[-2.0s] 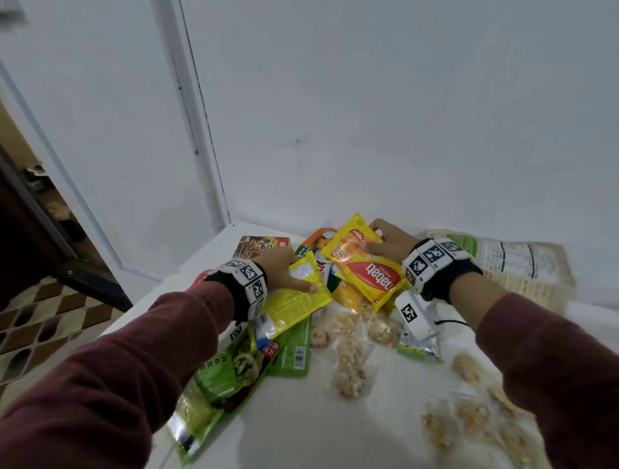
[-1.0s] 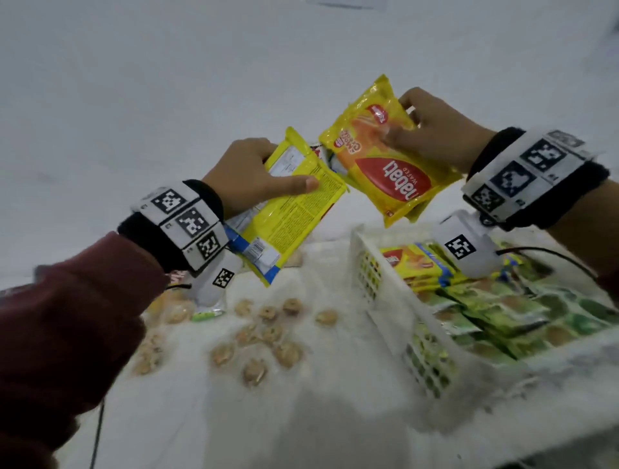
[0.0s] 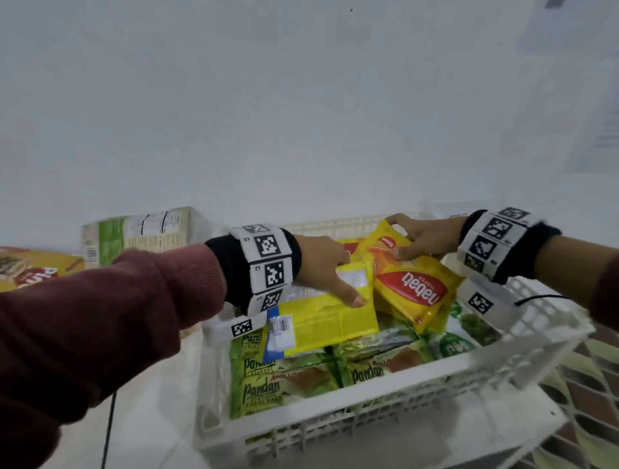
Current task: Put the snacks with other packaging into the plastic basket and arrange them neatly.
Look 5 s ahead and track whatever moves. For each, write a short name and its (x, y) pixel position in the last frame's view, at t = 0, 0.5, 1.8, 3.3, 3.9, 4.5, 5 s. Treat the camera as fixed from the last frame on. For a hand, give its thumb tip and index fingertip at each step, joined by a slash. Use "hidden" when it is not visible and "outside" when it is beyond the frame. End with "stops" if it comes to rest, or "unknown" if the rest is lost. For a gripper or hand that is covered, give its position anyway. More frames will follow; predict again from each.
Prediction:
yellow Nabati wafer pack: (408, 278) (427, 309) (388, 214) (372, 251) (348, 248) (358, 239) (350, 253)
yellow Nabati wafer pack with blue end: (319, 314) (467, 305) stops
yellow Nabati wafer pack with blue end: (349, 262) (349, 262) (280, 237) (301, 228) (283, 200) (287, 213) (283, 221)
white and red Popo snack bag: hidden (389, 283) (389, 283) (389, 283) (389, 283) (340, 291) (335, 307)
left hand: (368, 295)/(346, 268) (340, 315)/(352, 276) (298, 221)/(317, 210) (311, 264)/(312, 195) (284, 240)/(287, 162) (283, 249)/(288, 179) (276, 256)/(283, 189)
right hand: (390, 258)/(382, 228) (417, 277)/(372, 242) (392, 190)/(398, 186) (388, 270)/(365, 239) (355, 274)/(332, 234) (314, 289)/(312, 276) (341, 265)/(318, 247)

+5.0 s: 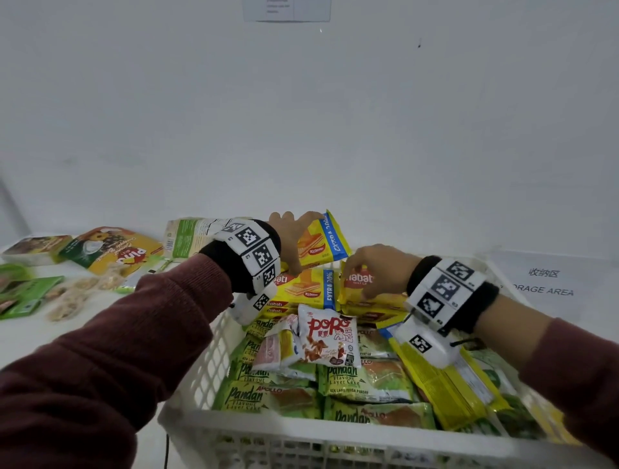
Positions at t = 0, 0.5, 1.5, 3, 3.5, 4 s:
yellow Nabati wafer pack: (369, 287) (368, 290) (384, 290) stops
yellow Nabati wafer pack with blue end: (447, 377) (447, 377) (450, 373) (456, 332) (462, 328) (451, 337)
yellow Nabati wafer pack with blue end: (316, 243) (320, 254) (307, 280) (266, 271) stops
left hand: (295, 275)/(316, 213) (292, 281)/(318, 226) (297, 294)/(307, 262) (358, 308)/(372, 279) (356, 309)/(371, 280) (355, 303)/(368, 279)
right hand: (357, 297)/(339, 274) (381, 311)/(350, 273) (425, 335)/(455, 327) (439, 336)/(421, 285) (444, 313)/(440, 277) (446, 325)/(436, 306)

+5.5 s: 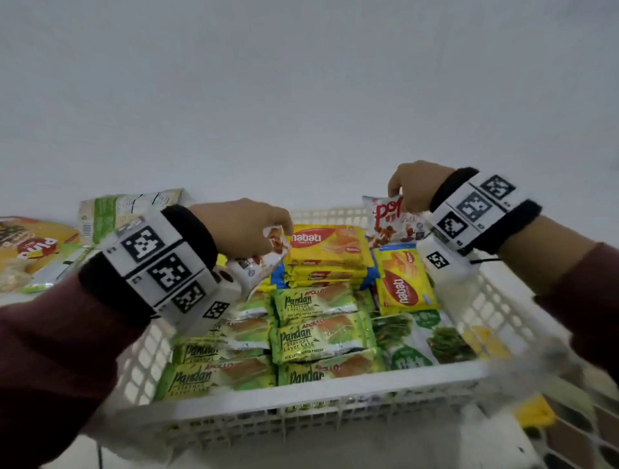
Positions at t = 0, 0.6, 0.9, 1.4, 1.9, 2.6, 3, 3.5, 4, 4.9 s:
white and red Popo snack bag: (395, 220) (391, 243) (409, 252) (390, 237) stops
white and red Popo snack bag: (258, 261) (348, 237) (387, 230) (433, 280) (425, 285) (426, 284) (428, 276) (428, 272) (423, 272) (417, 278)
left hand: (271, 236)/(296, 229) (351, 230)/(362, 210) (378, 227)/(373, 209) (415, 253)/(416, 248) (416, 269)/(417, 255) (395, 280)/(439, 270) (411, 288)/(412, 259) (414, 287)/(403, 266) (416, 296)/(402, 233) (429, 278)/(410, 230)
right hand: (404, 201)/(394, 199) (397, 233)/(394, 231) (403, 230)/(395, 227) (463, 259)/(471, 241) (457, 263)/(467, 252) (459, 261)/(470, 249) (461, 262)/(470, 244) (462, 264)/(472, 246) (464, 261)/(483, 257) (464, 259)/(490, 252)

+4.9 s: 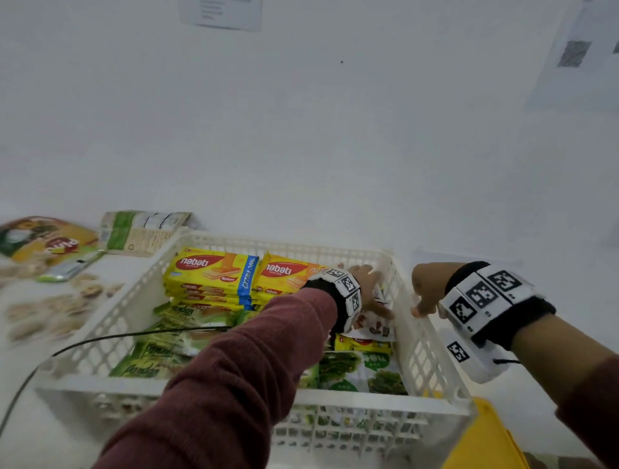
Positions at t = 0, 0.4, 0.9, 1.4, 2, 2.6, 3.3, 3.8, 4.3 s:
white and red Popo snack bag: (372, 319) (351, 312) stops
green vegetable snack pouch: hidden hidden hidden outside outside outside outside outside (108, 210)
green vegetable snack pouch: hidden hidden hidden outside outside outside outside outside (183, 220)
green vegetable snack pouch: hidden outside outside outside outside outside outside outside (180, 274)
light green Pandan cake packet: hidden hidden hidden hidden outside outside outside outside (107, 214)
light green Pandan cake packet: hidden hidden hidden hidden hidden hidden outside outside (92, 242)
left hand: (388, 322)/(381, 275) (319, 240)/(313, 220) outside outside outside outside outside outside (97, 212)/(102, 209)
right hand: (413, 306)/(429, 301) (313, 251)/(316, 232) outside outside outside outside outside outside (177, 238)/(194, 213)

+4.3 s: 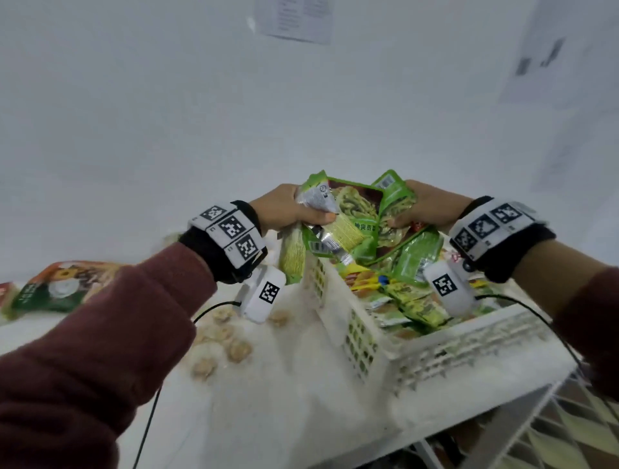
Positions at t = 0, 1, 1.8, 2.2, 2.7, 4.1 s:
green vegetable snack pouch: (350, 215) (390, 290) (406, 262) (435, 239) (445, 241) (457, 241)
green vegetable snack pouch: (392, 213) (434, 289) (435, 255) (487, 248) (506, 294) (500, 298)
green vegetable snack pouch: (414, 253) (439, 306) stops
light green Pandan cake packet: (329, 220) (402, 326) stops
light green Pandan cake packet: (292, 253) (358, 317) stops
left hand: (331, 219)/(324, 218) (413, 265)/(407, 254) (392, 252)/(393, 240) (431, 227)/(429, 218) (439, 230)/(438, 223) (450, 226)/(448, 222)
right hand: (389, 229)/(383, 207) (435, 271)/(442, 266) (436, 241)/(416, 218) (475, 247)/(466, 249) (505, 293)/(488, 293) (478, 262)/(459, 267)

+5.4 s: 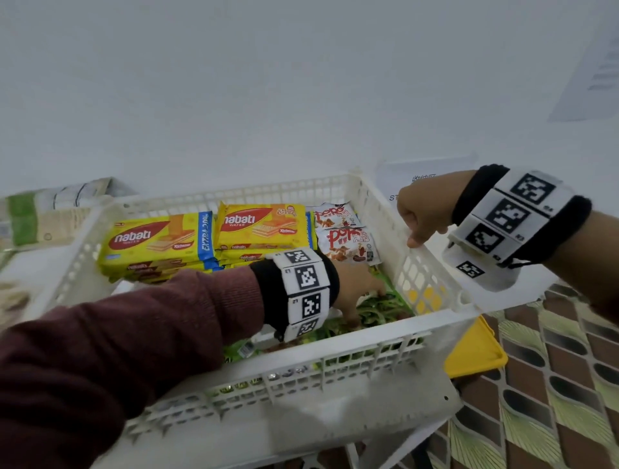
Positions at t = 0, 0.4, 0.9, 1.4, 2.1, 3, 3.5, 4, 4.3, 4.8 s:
green vegetable snack pouch: (372, 305) (352, 312) (352, 312) (352, 312) hidden hidden hidden hidden hidden hidden
green vegetable snack pouch: (258, 311) (258, 311) (244, 320) (292, 249) (353, 306) (342, 310) stops
light green Pandan cake packet: (160, 351) (160, 351) (160, 351) (160, 351) (169, 356) (55, 249) (131, 209) (161, 286) (164, 300) (184, 296)
light green Pandan cake packet: (102, 332) (102, 332) hidden hidden hidden (110, 335) (192, 262) (236, 269) (234, 277) (238, 283)
left hand: (366, 321)/(389, 284) (242, 250)/(246, 233) (196, 304)/(215, 275) (196, 306)/(211, 290) (208, 340)/(220, 318) (76, 203)/(45, 201) (120, 176)/(96, 177) (164, 283)/(173, 276) (170, 285)/(148, 280) (181, 296)/(185, 272)
right hand: (402, 244)/(422, 226) (291, 260)/(284, 239) (275, 326)/(224, 304) (288, 230)/(251, 227) (327, 292)/(338, 269) (149, 314)/(105, 310) (205, 248)/(225, 251) (249, 267)/(239, 253) (248, 263)/(230, 249) (251, 275)/(249, 276)

